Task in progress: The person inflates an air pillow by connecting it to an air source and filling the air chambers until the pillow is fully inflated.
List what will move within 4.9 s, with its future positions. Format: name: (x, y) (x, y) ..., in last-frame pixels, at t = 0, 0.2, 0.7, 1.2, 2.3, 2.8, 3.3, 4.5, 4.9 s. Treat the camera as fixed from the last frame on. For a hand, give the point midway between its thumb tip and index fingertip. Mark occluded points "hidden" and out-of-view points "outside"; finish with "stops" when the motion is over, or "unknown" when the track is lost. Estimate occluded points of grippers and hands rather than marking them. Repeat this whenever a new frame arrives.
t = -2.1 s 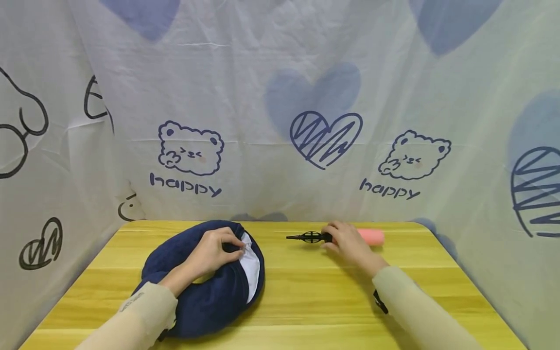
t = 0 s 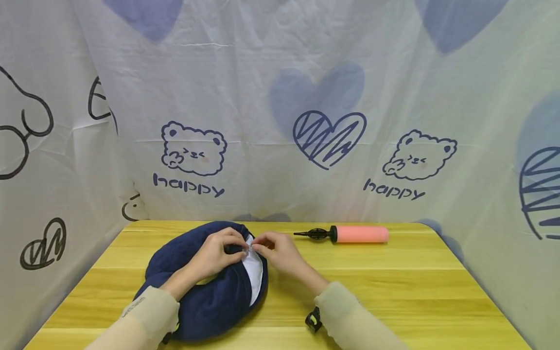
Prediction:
left hand: (248, 247) (248, 247) (247, 245) (244, 245) (243, 247) (241, 244) (249, 239) (255, 276) (248, 235)
right hand: (252, 242) (249, 243) (248, 243) (247, 246) (246, 248) (250, 247) (254, 247) (257, 245) (258, 232)

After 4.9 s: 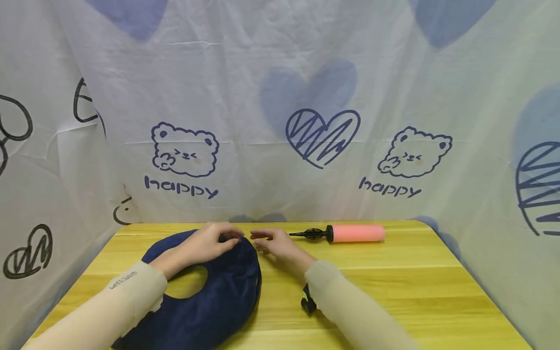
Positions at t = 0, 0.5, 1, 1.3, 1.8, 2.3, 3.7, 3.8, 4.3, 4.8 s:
right hand: (253, 233) (248, 234) (250, 235) (252, 235) (255, 241) (258, 248) (257, 282) (257, 285) (251, 305) (238, 318)

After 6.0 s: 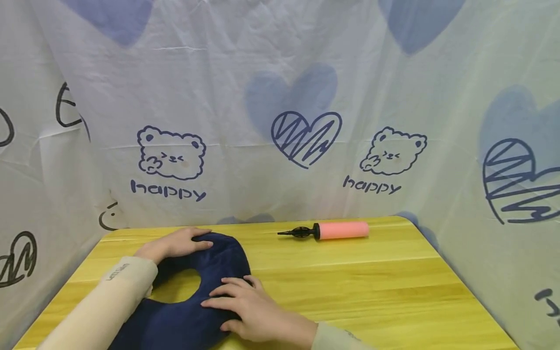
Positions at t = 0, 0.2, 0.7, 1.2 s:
navy blue U-shaped inflatable neck pillow: (188, 296) (195, 295) (210, 295) (246, 296)
left hand: (214, 235) (209, 238) (206, 246) (223, 258)
right hand: (213, 307) (231, 296) (260, 279) (289, 261)

